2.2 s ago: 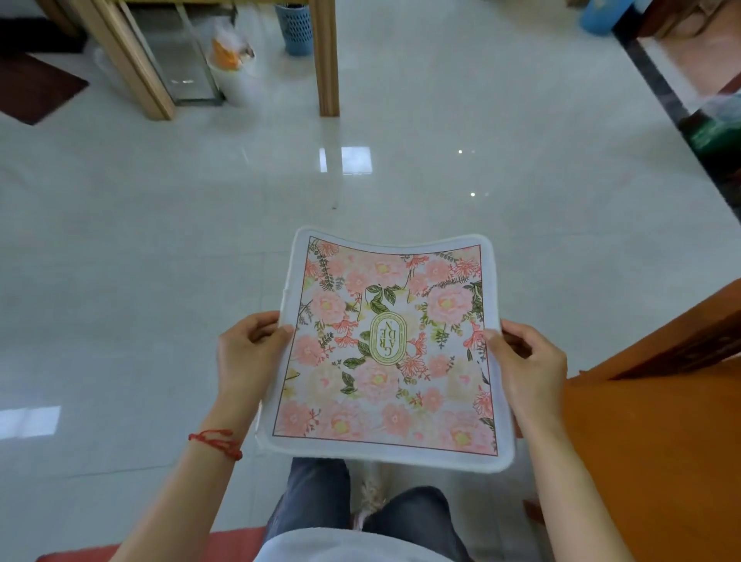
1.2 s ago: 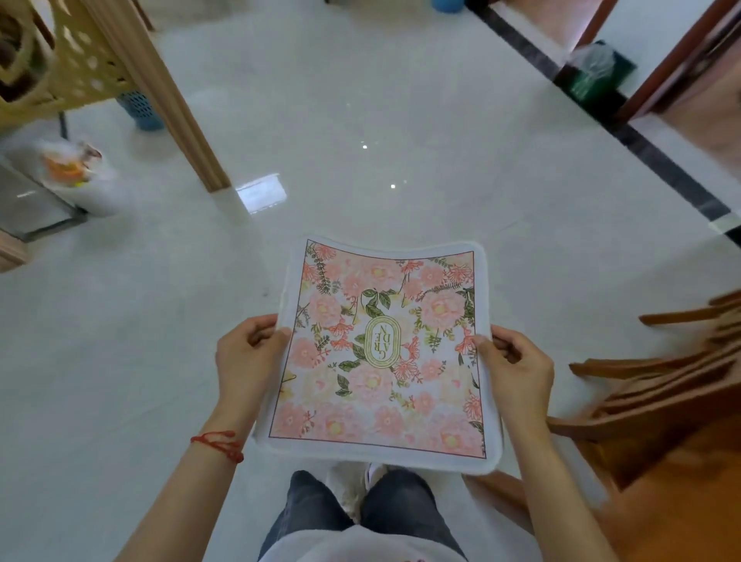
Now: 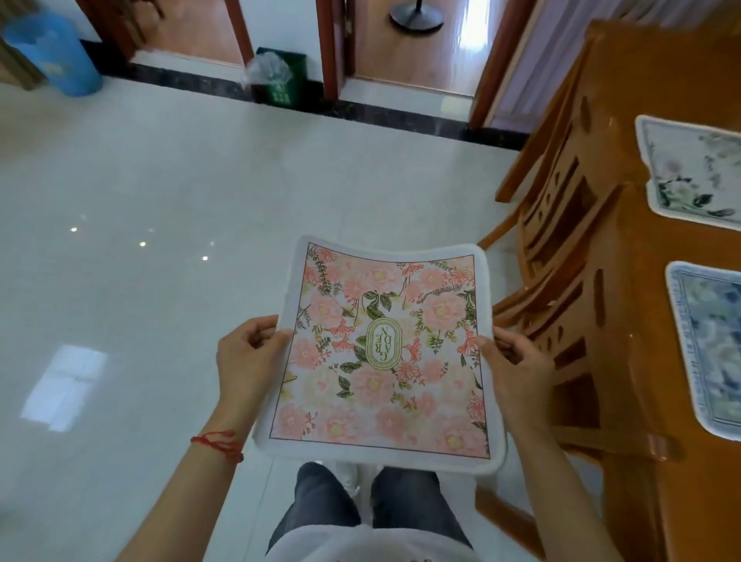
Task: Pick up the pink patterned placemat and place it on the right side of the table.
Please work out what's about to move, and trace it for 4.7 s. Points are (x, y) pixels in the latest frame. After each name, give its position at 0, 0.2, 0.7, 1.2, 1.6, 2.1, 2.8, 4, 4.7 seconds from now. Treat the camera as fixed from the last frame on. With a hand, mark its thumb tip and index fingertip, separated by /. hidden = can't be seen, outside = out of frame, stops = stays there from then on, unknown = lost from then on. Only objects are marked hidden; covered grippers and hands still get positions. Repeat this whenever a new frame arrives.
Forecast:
pink floral placemat: (383, 346) (400, 286) (449, 146) (456, 53) (473, 13) outside outside outside outside
left hand: (291, 326)/(287, 317) (317, 266)/(315, 258) (380, 128)/(378, 124) (403, 37)/(399, 34) outside outside outside outside outside
right hand: (480, 339)/(480, 329) (488, 283)/(488, 274) (520, 145)/(523, 135) (519, 55)/(520, 50) (530, 14)/(531, 10) outside outside outside outside

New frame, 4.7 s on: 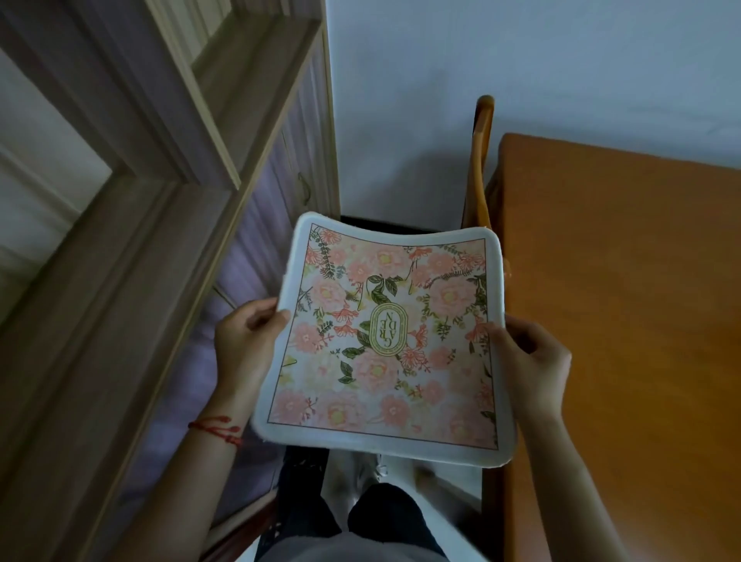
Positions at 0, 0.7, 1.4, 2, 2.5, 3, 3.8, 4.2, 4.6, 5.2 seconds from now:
pink floral placemat: (389, 331) (426, 188) (474, 111) (570, 133) (606, 174) (608, 211) (608, 228) (612, 233) (617, 233) (621, 231)
left hand: (287, 310)/(287, 300) (340, 167)/(338, 160) (408, 77)/(410, 71) (519, 83)/(523, 76) (583, 124)/(590, 119) (600, 165)/(604, 165) (599, 176)/(608, 173) (577, 182)/(588, 177) (564, 190)/(575, 184) (616, 176)/(627, 178)
right hand: (492, 325)/(495, 313) (516, 181)/(520, 174) (556, 124)/(564, 119) (646, 174)/(656, 173) (660, 223)/(666, 229) (640, 259)/(644, 270) (619, 282)/(636, 306) (650, 283)/(673, 307) (674, 279)/(702, 300) (640, 293)/(662, 312)

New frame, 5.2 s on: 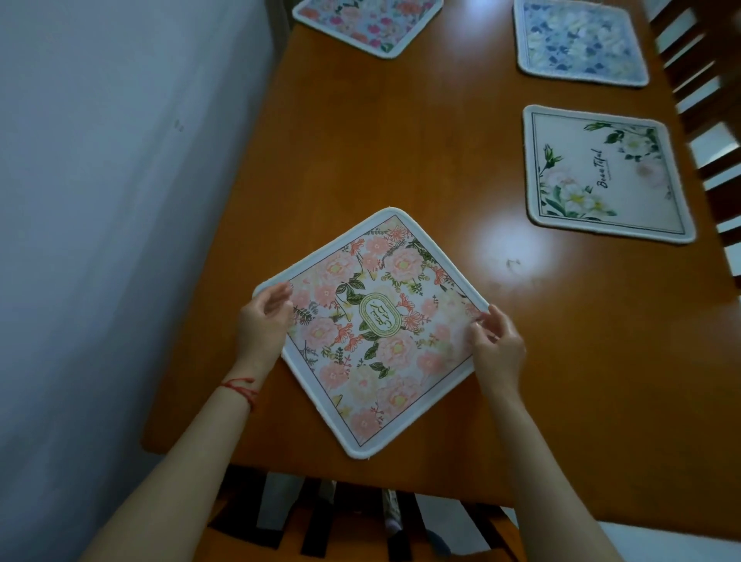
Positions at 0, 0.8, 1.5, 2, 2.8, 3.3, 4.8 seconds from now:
pink floral placemat: (379, 316) (382, 314) (383, 306) (388, 312) (386, 312) (387, 314) (392, 327)
left hand: (289, 302)/(288, 282) (300, 277)/(299, 253) (291, 345)/(281, 319) (309, 383)/(300, 357) (335, 253)/(336, 229) (336, 251)/(339, 229) (300, 347)/(290, 321)
right hand: (471, 324)/(487, 304) (464, 358)/(483, 342) (461, 285)/(475, 264) (459, 267)/(472, 249) (472, 371)/(488, 352) (473, 381)/(495, 367) (486, 344)/(496, 327)

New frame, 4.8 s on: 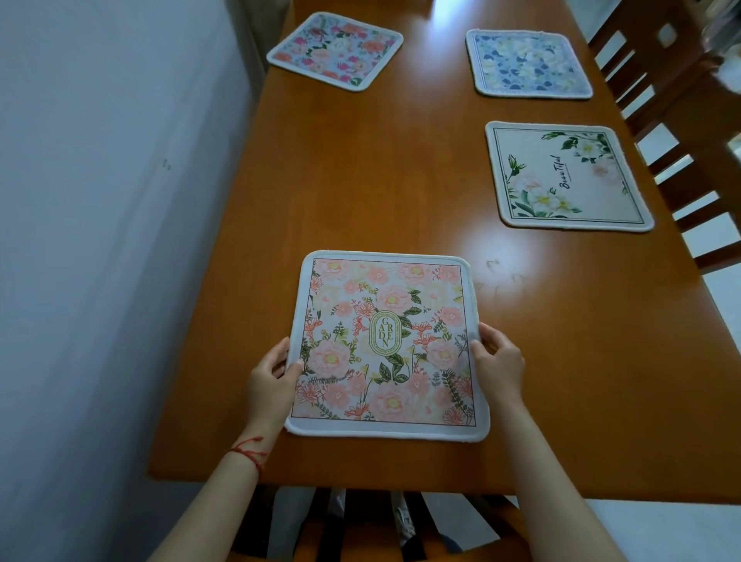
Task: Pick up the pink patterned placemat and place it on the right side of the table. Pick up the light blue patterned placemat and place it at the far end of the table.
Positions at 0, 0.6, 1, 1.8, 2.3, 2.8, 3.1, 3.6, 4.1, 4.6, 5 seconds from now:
pink floral placemat: (386, 336) (380, 336) (379, 335) (382, 336) (369, 330) (369, 330) (369, 330) (369, 330) hidden hidden hidden
left hand: (299, 360)/(287, 337) (285, 362)/(277, 340) (288, 364)/(281, 341) (319, 367)/(310, 338) (407, 365)/(396, 336) (579, 430)/(554, 392) (732, 520)/(699, 455) outside outside outside outside
right hand: (475, 339)/(482, 322) (466, 344)/(473, 324) (465, 344)/(473, 324) (461, 353)/(472, 329) (507, 374)/(531, 342) (704, 504)/(740, 483) outside outside outside outside outside

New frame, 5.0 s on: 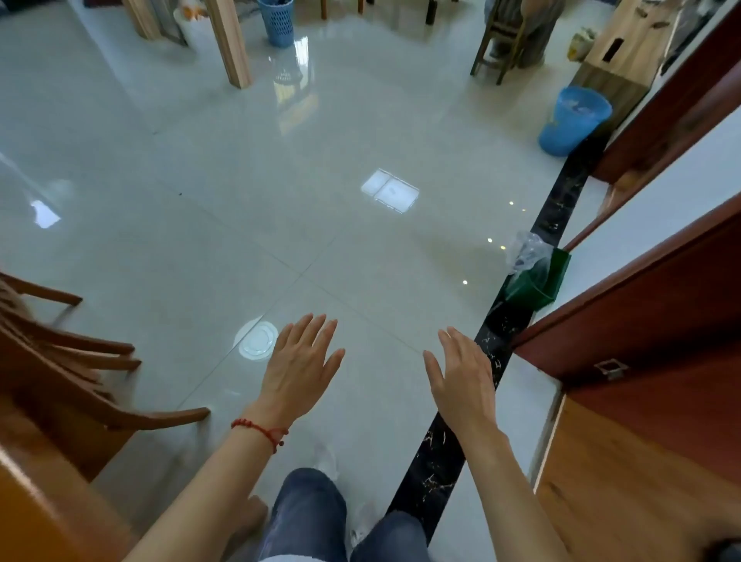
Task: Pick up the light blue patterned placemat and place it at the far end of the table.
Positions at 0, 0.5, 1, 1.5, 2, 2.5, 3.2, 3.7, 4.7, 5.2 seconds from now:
left hand: (341, 337)/(327, 335) (287, 218)/(279, 230) (217, 160)/(213, 185) (154, 125)/(152, 156) (45, 81)/(48, 113) outside outside outside outside outside
right hand: (428, 352)/(441, 340) (365, 221)/(377, 220) (279, 140)/(290, 149) (206, 95)/(217, 109) (97, 52)/(115, 68) (32, 14)/(41, 19) outside outside outside outside

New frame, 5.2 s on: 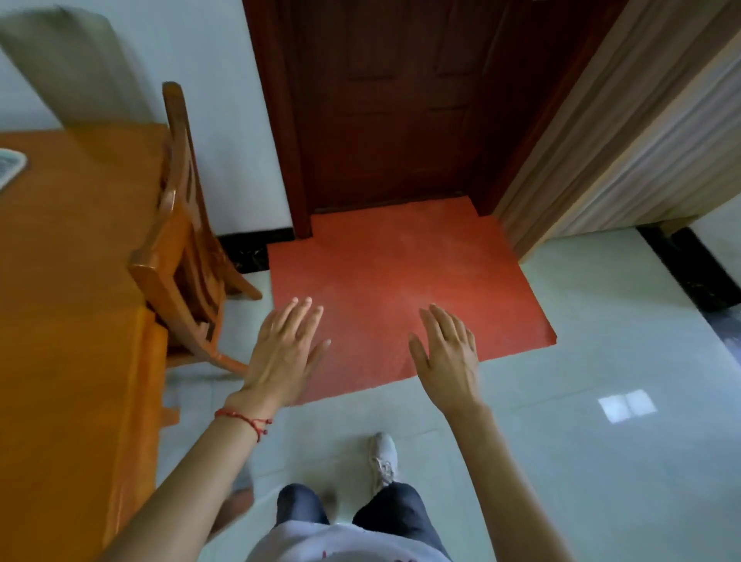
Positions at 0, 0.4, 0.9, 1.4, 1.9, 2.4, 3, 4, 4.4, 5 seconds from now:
light blue placemat with pink roses: (7, 166) (7, 166) (7, 166) (7, 166) (7, 166) (7, 166) (7, 166) outside outside outside
left hand: (329, 328)/(311, 320) (332, 260)/(311, 253) (280, 171)/(265, 178) (215, 105)/(204, 123) (146, 80)/(128, 99) (58, 102)/(40, 137) outside outside outside outside
right hand: (415, 334)/(424, 318) (406, 240)/(409, 229) (347, 164)/(354, 158) (289, 102)/(297, 97) (209, 53)/(211, 54) (104, 54)/(100, 58) (6, 89)/(8, 96) outside outside outside

